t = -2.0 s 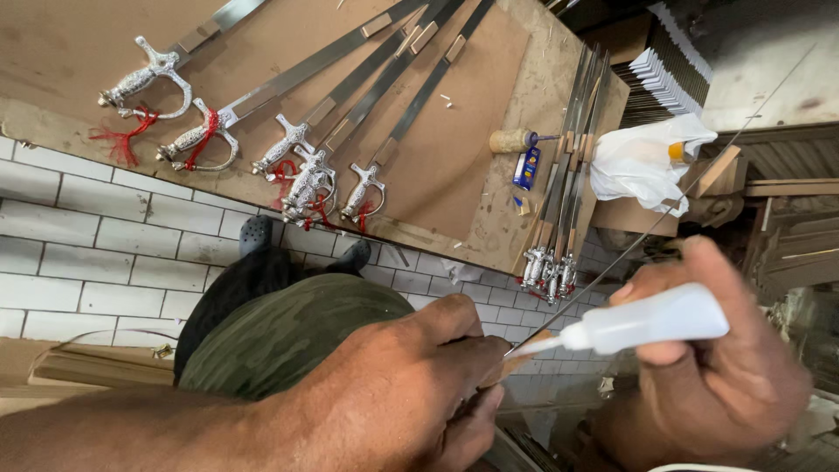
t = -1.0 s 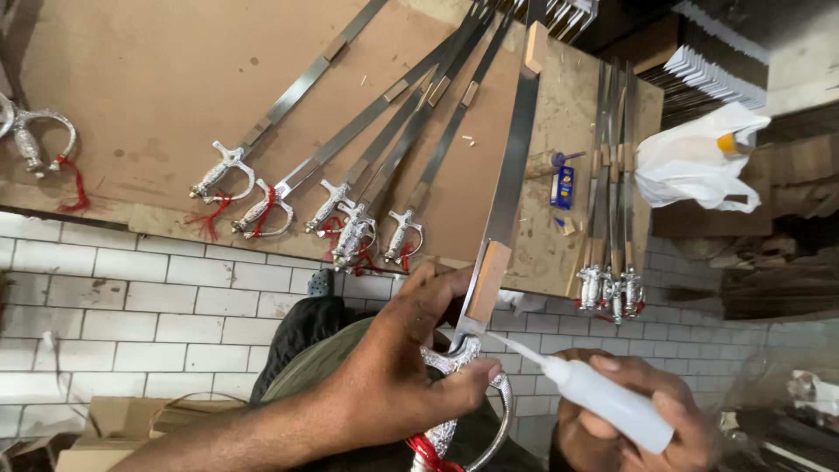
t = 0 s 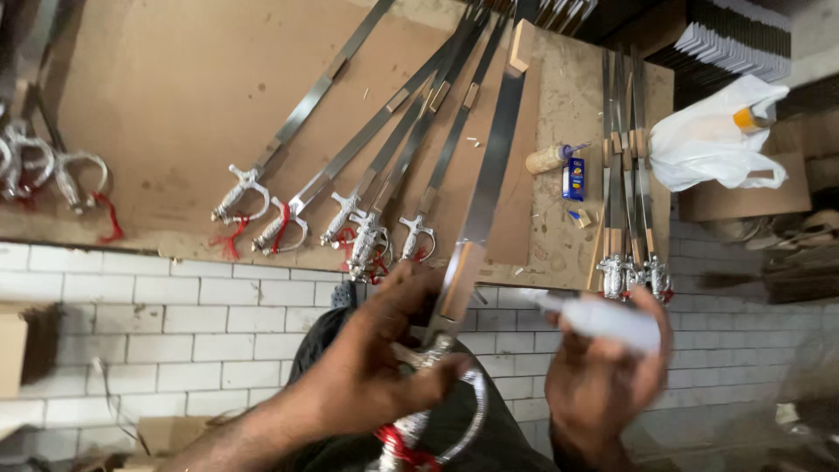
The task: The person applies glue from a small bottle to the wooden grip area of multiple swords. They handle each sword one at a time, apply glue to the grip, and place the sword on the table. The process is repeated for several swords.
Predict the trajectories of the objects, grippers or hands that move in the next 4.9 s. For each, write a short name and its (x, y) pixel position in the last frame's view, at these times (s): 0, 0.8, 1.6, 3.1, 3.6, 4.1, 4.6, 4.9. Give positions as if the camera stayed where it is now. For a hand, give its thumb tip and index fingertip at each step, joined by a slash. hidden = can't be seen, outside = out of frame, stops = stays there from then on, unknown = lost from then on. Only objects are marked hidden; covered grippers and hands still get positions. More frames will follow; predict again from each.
small white glue bottle: (606, 323) (439, 260) (649, 348) (671, 370) (613, 372) (651, 375) (543, 405) (508, 385)
silver-hilted sword with wooden blocks: (494, 157) (461, 214) (396, 319) (411, 318) (418, 332) (407, 330) (425, 317) (428, 315)
left hand: (458, 377)/(455, 277) (388, 269)/(392, 267) (401, 333)/(384, 305) (411, 336)/(375, 322) (413, 352)/(373, 339) (396, 353)/(356, 342) (434, 333)/(379, 300) (426, 337)/(379, 303)
right hand: (614, 344)/(628, 303) (465, 275)/(449, 241) (651, 366)/(684, 332) (670, 391)/(713, 355) (607, 379)/(652, 354) (639, 382)/(701, 360) (580, 435)/(564, 377) (520, 416)/(527, 377)

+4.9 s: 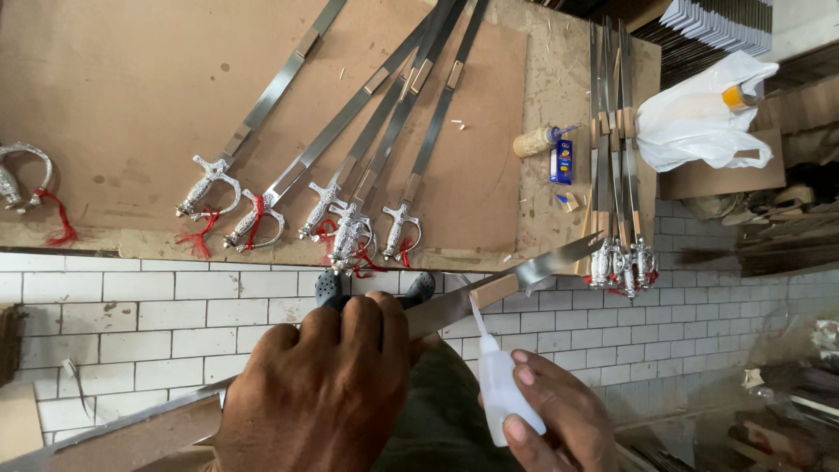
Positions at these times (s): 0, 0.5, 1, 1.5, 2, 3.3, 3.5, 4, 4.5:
small white glue bottle: (503, 393) (497, 398) (617, 355) (575, 370) (570, 371) (780, 389) (811, 402) (814, 426) (814, 368)
silver-hilted sword with wooden blocks: (417, 320) (415, 318) (379, 319) (349, 323) (340, 317) (413, 132) stops
silver-hilted sword with wooden blocks: hidden hidden hidden hidden hidden (636, 167) (636, 167) (620, 161) (639, 142)
left hand: (417, 350)/(364, 315) (422, 339)/(362, 318) (373, 348)/(341, 301) (331, 349)/(311, 306) (329, 344)/(309, 301) (557, 170)/(557, 152) (616, 224)/(605, 212) (624, 204)/(604, 181) (599, 209)/(606, 194)
right hand: (517, 425)/(523, 385) (507, 424)/(503, 395) (610, 367)/(656, 346) (555, 382)/(622, 351) (546, 394)/(620, 347) (799, 399)/(796, 385) (832, 416)/(829, 401) (827, 436)/(827, 428) (827, 377)/(829, 363)

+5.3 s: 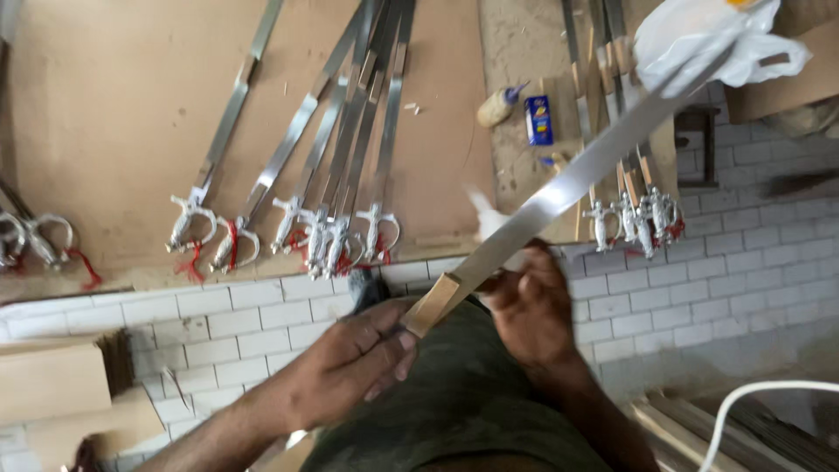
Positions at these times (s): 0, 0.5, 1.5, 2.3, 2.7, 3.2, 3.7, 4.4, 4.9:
small white glue bottle: (498, 231) (354, 302) (337, 327) (515, 425) (394, 409) (412, 404) (434, 392) (358, 381) (315, 387)
silver-hilted sword with wooden blocks: (426, 315) (288, 378) (230, 417) (80, 438) (77, 447) (81, 450) (73, 446) (172, 385) (170, 391)
left hand: (409, 336)/(417, 347) (306, 380)/(326, 395) (293, 419)/(287, 396) (222, 413)/(205, 401) (230, 430)/(203, 418) (221, 435)/(201, 419) (219, 425)/(192, 411) (214, 380)/(205, 400) (213, 391)/(219, 403)
right hand: (536, 280)/(509, 240) (382, 376)/(368, 325) (356, 393)/(354, 352) (516, 435)/(524, 398) (403, 420)/(384, 398) (424, 413)/(392, 406) (438, 402)/(422, 392) (359, 393)/(369, 357) (317, 410)/(292, 393)

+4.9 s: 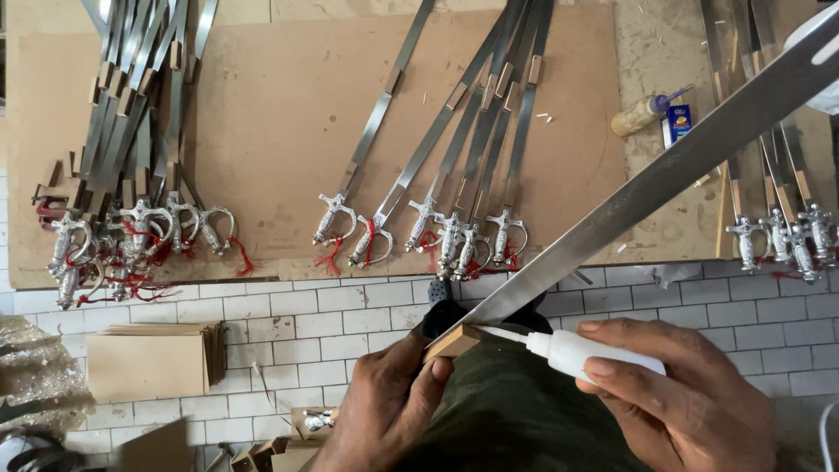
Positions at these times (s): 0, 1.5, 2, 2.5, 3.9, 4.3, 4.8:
small white glue bottle: (596, 359) (728, 350) (716, 364) (766, 346) (649, 362) (748, 346) outside
silver-hilted sword with wooden blocks: (439, 351) (497, 370) (519, 386) (517, 391) (449, 294) (408, 155) (780, 148)
left hand: (444, 362)/(431, 378) (508, 354)/(516, 388) (527, 378)/(546, 401) (525, 382)/(545, 405) (457, 265)/(477, 276) (416, 84)/(418, 82) (729, 365)/(730, 324)
right hand: (579, 387)/(594, 359) (742, 384)/(819, 290) (722, 380)/(798, 313) (778, 366)/outside (641, 374)/(693, 343) (755, 367)/(811, 331) outside

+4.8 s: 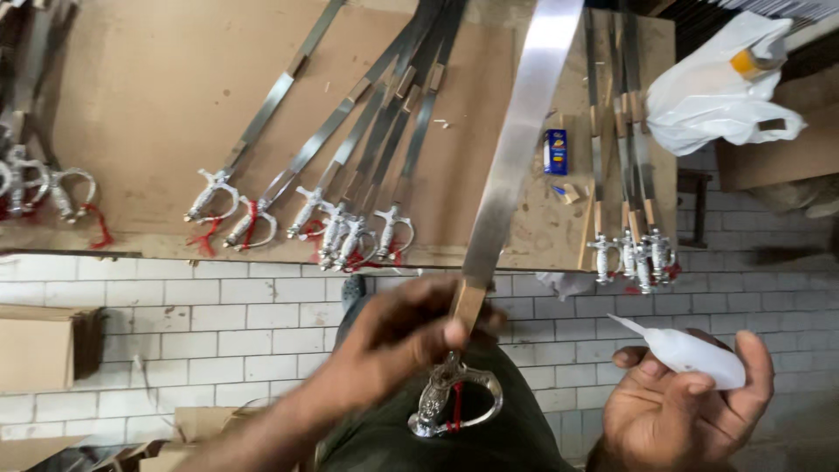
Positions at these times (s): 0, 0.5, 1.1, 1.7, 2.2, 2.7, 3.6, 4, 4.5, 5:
small white glue bottle: (692, 357) (695, 356) (720, 345) (743, 328) (668, 331) (687, 329) (627, 307) (585, 307) (619, 278) (670, 287)
silver-hilted sword with wooden blocks: (515, 144) (645, 190) (666, 187) (665, 189) (661, 254) (654, 265) (567, 215) (549, 221) (556, 222) (527, 199)
left hand: (457, 333)/(486, 302) (527, 389)/(544, 379) (545, 386)/(560, 370) (553, 371)/(548, 352) (545, 376)/(542, 361) (531, 393)/(538, 370) (491, 314)/(504, 343) (486, 317)/(510, 338) (491, 322)/(513, 334) (505, 342)/(519, 289)
right hand: (706, 371)/(737, 343) (711, 387)/(767, 313) (716, 381)/(790, 309) (757, 356)/(803, 288) (679, 347)/(710, 284) (695, 341)/(738, 288) (646, 334)/(659, 257) (599, 327)/(611, 257) (622, 293)/(657, 231) (673, 311)/(731, 249)

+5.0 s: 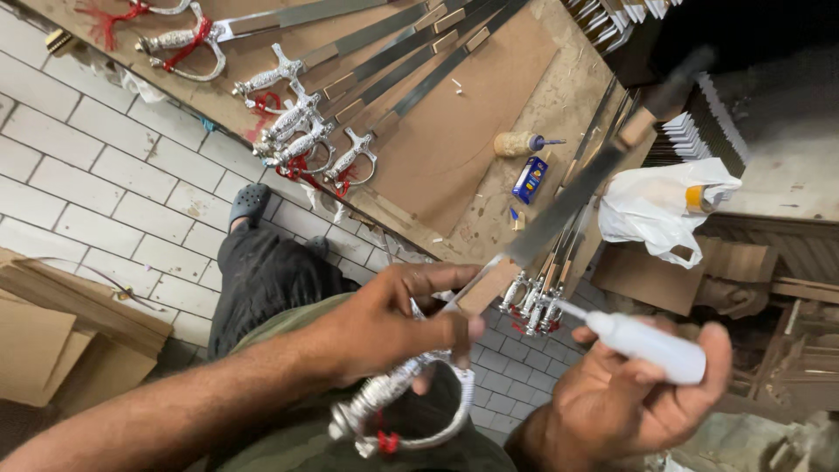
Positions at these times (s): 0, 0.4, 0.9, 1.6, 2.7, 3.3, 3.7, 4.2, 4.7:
small white glue bottle: (646, 346) (558, 404) (546, 407) (588, 352) outside outside (692, 460) (683, 438) (677, 369)
silver-hilted sword with wooden blocks: (570, 199) (500, 155) (505, 160) (383, 10) hidden outside stops
silver-hilted sword with wooden blocks: (560, 193) (560, 193) (560, 193) (560, 193) (560, 193) (554, 203) (556, 204) (577, 204) (619, 158)
left hand: (478, 329)/(500, 282) (492, 352)/(502, 247) (493, 355)/(503, 251) (342, 98)/(365, 62) (566, 283)/(546, 258) (550, 279)/(529, 245) (543, 287)/(533, 260) (545, 292)/(550, 272) (508, 246)/(519, 278)
right hand: (650, 369)/(710, 337) (580, 374)/(584, 364) (583, 430)/(564, 381) (590, 361)/(632, 362) outside outside (697, 469)/(711, 465) (693, 450)/(702, 443) (686, 392)/(700, 372)

